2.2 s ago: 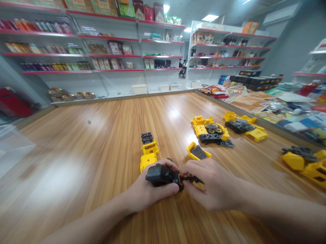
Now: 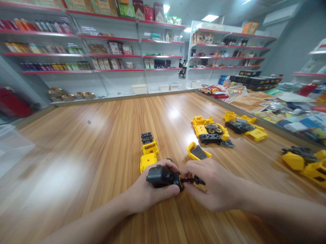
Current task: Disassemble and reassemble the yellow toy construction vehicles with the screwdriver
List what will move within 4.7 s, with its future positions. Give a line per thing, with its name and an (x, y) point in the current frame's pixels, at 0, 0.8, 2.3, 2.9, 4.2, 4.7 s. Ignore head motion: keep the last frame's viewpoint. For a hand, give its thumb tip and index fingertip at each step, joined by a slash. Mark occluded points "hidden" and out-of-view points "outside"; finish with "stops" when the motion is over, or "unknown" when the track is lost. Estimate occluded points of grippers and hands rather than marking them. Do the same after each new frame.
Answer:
right hand: (188, 185)/(187, 183) (188, 183)/(187, 184) (188, 183)/(192, 187) (188, 183)/(190, 183) (186, 184)/(190, 189) (186, 184)/(190, 190)

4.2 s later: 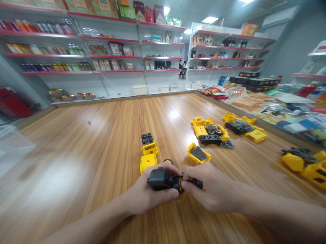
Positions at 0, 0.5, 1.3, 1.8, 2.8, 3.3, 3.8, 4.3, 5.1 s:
black toy truck chassis: (163, 179) (163, 179) (163, 179) (159, 179) (157, 185) (153, 186) (158, 183) (166, 184) (172, 188)
black screwdriver: (195, 182) (195, 182) (195, 181) (197, 175) (190, 182) (189, 183) (196, 170) (198, 165) (200, 172)
left hand: (179, 195)/(180, 177) (179, 195)/(180, 177) (179, 196)/(180, 178) (176, 192)/(175, 175) (157, 174)/(174, 180) (147, 156)/(167, 180) (156, 163)/(176, 175) (162, 159)/(176, 163) (173, 181)/(182, 168)
right hand: (186, 185)/(190, 190) (186, 185)/(190, 190) (186, 184)/(191, 190) (184, 175)/(193, 186) (182, 193)/(184, 190) (182, 192)/(184, 188) (183, 173)/(182, 171) (185, 167)/(184, 163) (185, 177)/(183, 170)

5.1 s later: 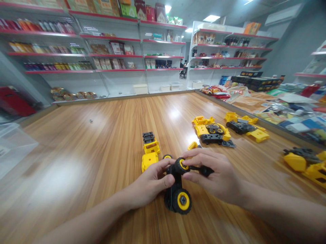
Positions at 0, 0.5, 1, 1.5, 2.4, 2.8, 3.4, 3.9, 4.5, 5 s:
black toy truck chassis: (174, 186) (176, 186) (172, 192) (172, 194) (167, 197) (168, 199) (169, 199) stops
black screwdriver: (202, 170) (199, 171) (200, 173) (201, 172) (198, 174) (198, 176) (198, 178) (198, 179) stops
black toy wheel with yellow hub: (182, 165) (179, 168) (180, 172) (181, 174) (180, 176) (180, 178) stops
left hand: (175, 179)/(183, 167) (175, 179)/(182, 163) (175, 176)/(182, 167) (178, 179)/(184, 172) (181, 179)/(183, 174) (182, 183)/(182, 175) (182, 183)/(182, 176) (182, 185)/(183, 176) stops
right hand: (186, 175)/(185, 168) (186, 176)/(183, 170) (185, 181)/(184, 167) (193, 172)/(193, 175) (189, 178)/(189, 178) (191, 180)/(190, 179) (189, 182)/(192, 185) (189, 182)/(196, 189) stops

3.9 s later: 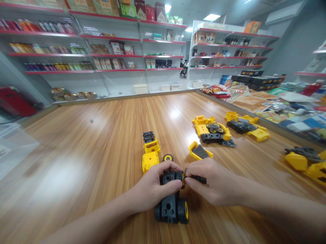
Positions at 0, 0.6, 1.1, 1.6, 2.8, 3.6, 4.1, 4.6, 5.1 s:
black toy truck chassis: (169, 199) (169, 201) (170, 201) (169, 202) (170, 201) (170, 201) (169, 201) (169, 202) (165, 210)
black screwdriver: (198, 179) (198, 180) (198, 180) (198, 180) (198, 182) (198, 181) (198, 181) (198, 180) (198, 169)
black toy wheel with yellow hub: (181, 179) (181, 180) (182, 180) (182, 181) (181, 180) (182, 180) (182, 180) (182, 181) (180, 192)
left hand: (183, 185)/(184, 175) (183, 186)/(184, 176) (184, 186)/(184, 177) (184, 188)/(185, 179) (184, 187)/(185, 178) (184, 188)/(185, 178) (184, 187)/(185, 177) (184, 187)/(185, 178) (179, 192)/(181, 172)
right hand: (190, 182)/(196, 188) (190, 182)/(198, 191) (190, 184)/(197, 190) (191, 186)/(195, 189) (190, 184)/(195, 191) (190, 185)/(196, 191) (190, 184)/(196, 192) (189, 185)/(195, 192) (188, 166)/(192, 176)

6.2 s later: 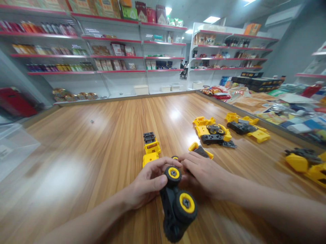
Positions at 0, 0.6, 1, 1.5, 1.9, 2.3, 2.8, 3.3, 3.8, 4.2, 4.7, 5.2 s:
black toy truck chassis: (172, 205) (171, 170) (172, 167) (163, 161) (163, 162) (163, 162) (163, 164) (163, 165) (164, 165) (163, 165) (166, 169) (165, 170)
black screwdriver: hidden hidden hidden (193, 164) (206, 168) (204, 172) (206, 172) (205, 170) (202, 174) (201, 171) (198, 175) (195, 173)
black toy wheel with yellow hub: (173, 175) (159, 165) (159, 169) hidden hidden hidden hidden hidden hidden hidden hidden hidden
black toy wheel with yellow hub: (175, 159) (178, 160) (180, 160) (183, 161) (184, 163) (182, 170) (184, 169) (182, 169) (180, 174) (179, 175) (180, 179) (180, 181)
left hand: (168, 179)/(179, 168) (161, 169)/(164, 161) (168, 178)/(170, 161) (167, 178)/(176, 163) (173, 180)/(177, 166) (171, 181)/(177, 166) (170, 185)/(178, 165) (170, 186)/(177, 165) (171, 185)/(179, 167) (172, 185)/(179, 170) (178, 188)/(182, 173) (177, 193)/(182, 175)
right hand: (182, 175)/(184, 175) (193, 171)/(181, 169) (188, 170)/(183, 167) (187, 166)/(185, 164) (190, 171)/(187, 163) (187, 180)/(186, 172) (188, 178)/(187, 170) (187, 180)/(186, 169) (187, 181)/(179, 167) (184, 186)/(185, 171) (184, 189)/(190, 183) (181, 185)/(195, 181)

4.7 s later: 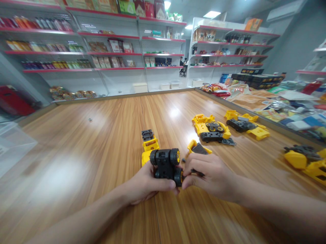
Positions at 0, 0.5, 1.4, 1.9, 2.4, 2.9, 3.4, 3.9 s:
left hand: (177, 186)/(181, 170) (176, 190)/(181, 172) (174, 179)/(178, 167) (178, 182)/(180, 169) stops
right hand: (183, 186)/(189, 180) (180, 183)/(194, 178) (190, 177)/(192, 183) (190, 179)/(189, 182) (188, 176)/(190, 182) (190, 180)/(190, 182) stops

